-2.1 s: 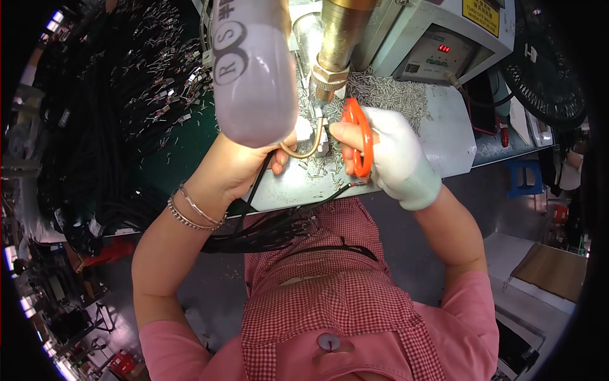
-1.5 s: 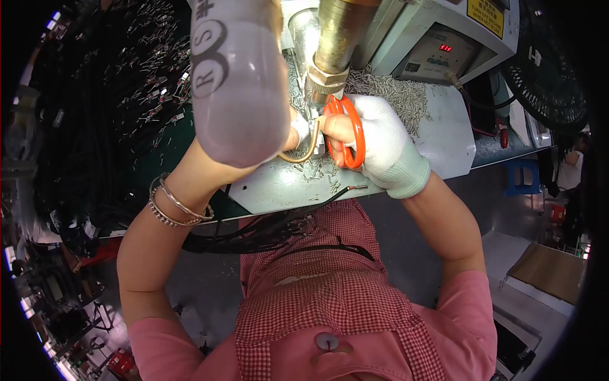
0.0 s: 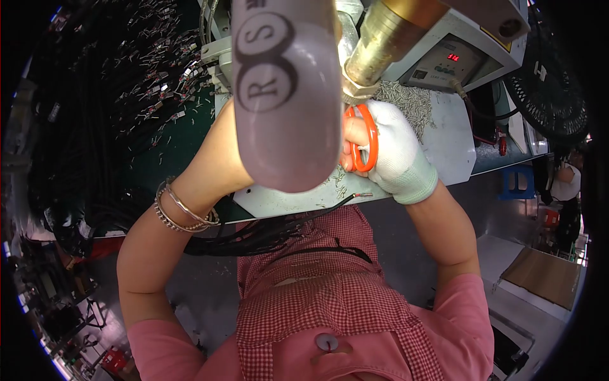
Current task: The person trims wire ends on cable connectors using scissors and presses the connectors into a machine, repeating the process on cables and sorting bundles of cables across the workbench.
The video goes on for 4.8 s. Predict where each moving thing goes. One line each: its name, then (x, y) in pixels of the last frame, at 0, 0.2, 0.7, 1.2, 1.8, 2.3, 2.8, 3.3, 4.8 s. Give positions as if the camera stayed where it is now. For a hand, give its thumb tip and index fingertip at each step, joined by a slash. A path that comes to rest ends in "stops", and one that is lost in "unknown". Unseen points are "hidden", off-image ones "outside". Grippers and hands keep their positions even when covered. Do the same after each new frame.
orange-handled scissors: (362, 133) (363, 134) (374, 147) (358, 132) (363, 135) (357, 130) (385, 223) (425, 160) (437, 163)
single black cable: hidden hidden hidden hidden hidden (244, 210) (255, 281) hidden hidden
bundle of black cables: (128, 214) (128, 214) (128, 214) (128, 214) (128, 214) (128, 214) (128, 214) (128, 214) (86, 90)
left hand: (312, 137)/(311, 130) (315, 139)/(313, 134) (307, 140)/(304, 137) (306, 138)/(306, 131) (313, 136)/(307, 137) (302, 142)/(304, 134) (278, 285)/(286, 269) (137, 261)/(114, 237) (90, 111)/(82, 109)
right hand: (338, 121)/(336, 138) (338, 124)/(340, 142) (338, 123)/(336, 135) (337, 125)/(337, 138) (336, 124)/(336, 138) (339, 128)/(336, 141) (362, 237)/(369, 232) (423, 142)/(417, 154) (434, 146)/(433, 162)

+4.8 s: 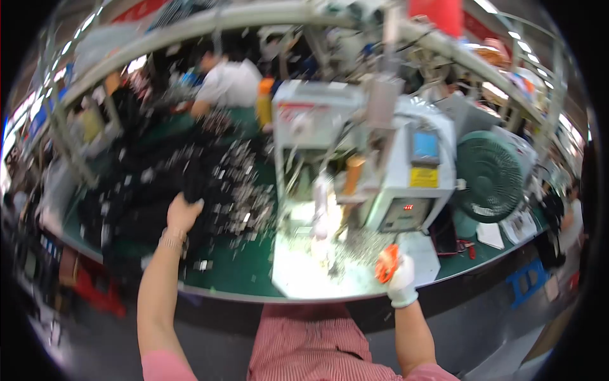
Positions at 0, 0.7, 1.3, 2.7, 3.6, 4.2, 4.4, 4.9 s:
bundle of black cables: (193, 186) (175, 207) (176, 205) hidden hidden hidden hidden hidden
bundle of black cables: (146, 178) (146, 178) (149, 173) (167, 195) stops
bundle of black cables: hidden hidden hidden (154, 155) (154, 155) (178, 141) (127, 130) (225, 210)
left hand: (201, 202)/(192, 196) (177, 216)/(169, 202) (150, 174)/(142, 168) (136, 258)/(115, 240) (125, 169)/(117, 158) (177, 144)/(171, 129) (133, 133)/(120, 124) (228, 229)/(213, 205)
right hand: (385, 253)/(387, 262) (381, 251)/(379, 258) (376, 252)/(375, 258) (372, 255)/(372, 260) (375, 260)/(376, 264) (373, 262)/(376, 264) stops

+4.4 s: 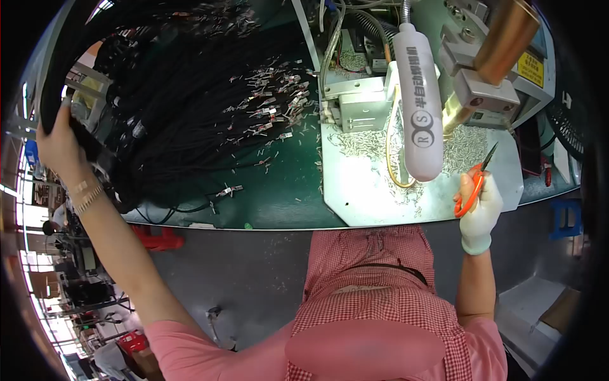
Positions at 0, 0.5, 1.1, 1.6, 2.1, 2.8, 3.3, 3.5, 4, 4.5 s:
bundle of black cables: (59, 105) (231, 118) hidden hidden hidden hidden hidden hidden hidden hidden
bunch of black cables with metal connectors: hidden hidden hidden hidden hidden hidden (166, 30) (83, 66) (82, 117) (116, 125)
left hand: (72, 98)/(59, 101) (246, 141)/(217, 113) (255, 83)/(239, 58) (201, 39)/(200, 36) (211, 30)/(210, 42) outside (197, 28)/(196, 37) (117, 51)/(126, 63) (132, 77)/(170, 40) (97, 85)/(115, 79)
right hand: (464, 177)/(466, 181) (461, 180)/(464, 182) (476, 192)/(480, 196) (476, 195)/(482, 194) (475, 196)/(481, 195) (471, 193)/(477, 190) (473, 192)/(479, 191) (476, 192)/(481, 192) (476, 182)/(476, 187) (479, 187)/(477, 190)

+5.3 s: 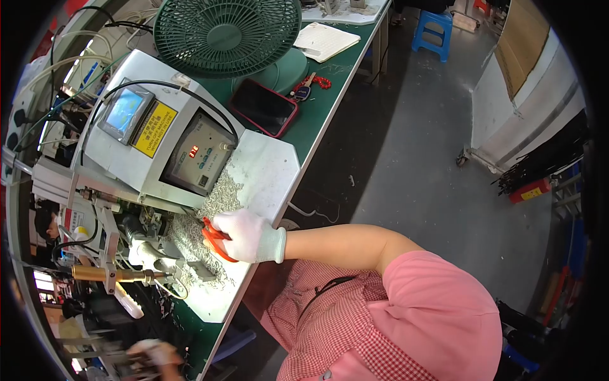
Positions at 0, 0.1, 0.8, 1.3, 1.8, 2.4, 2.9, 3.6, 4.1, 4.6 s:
orange-handled scissors: (213, 235) (214, 234) (242, 283) (227, 350) (226, 342) (229, 323) (232, 306) (241, 315) stops
bunch of black cables with metal connectors: (138, 360) (213, 356) (206, 354) (217, 353) (219, 352) (219, 344) (250, 331) (249, 323) (254, 331) (246, 331)
left hand: (159, 347)/(159, 343) (223, 342)/(214, 327) (192, 350)/(206, 339) (205, 346)/(211, 328) (209, 352)/(208, 327) (228, 346)/(222, 338) (274, 330)/(273, 329) (278, 317)/(276, 309) (279, 327)/(275, 315) (268, 322)/(265, 318)
right hand: (212, 241)/(222, 235) (210, 241)/(221, 233) (236, 300)/(241, 292) (239, 351)/(223, 345) (237, 349)/(233, 340) (227, 339)/(231, 329) (233, 319)/(240, 306) (254, 317)/(253, 306) (245, 318)/(249, 306) (250, 320)/(248, 308)

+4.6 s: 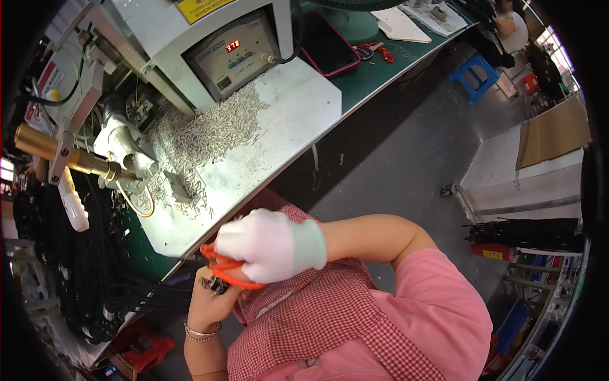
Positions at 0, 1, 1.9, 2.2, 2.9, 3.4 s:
orange-handled scissors: (219, 262) (209, 232) (226, 259) (228, 262) (224, 255) (207, 203)
bunch of black cables with metal connectors: (217, 282) (179, 270) (169, 269) (165, 270) (163, 264) (148, 248)
left hand: (245, 277)/(242, 270) (196, 262)/(195, 255) (184, 256)/(184, 251) (183, 254)/(181, 250) (178, 247)/(177, 246) (152, 226)/(153, 223)
right hand: (230, 270)/(233, 253) (201, 249)/(203, 245) (227, 284)/(239, 256) (226, 280)/(235, 265) (222, 279)/(231, 261) (196, 220)/(214, 221)

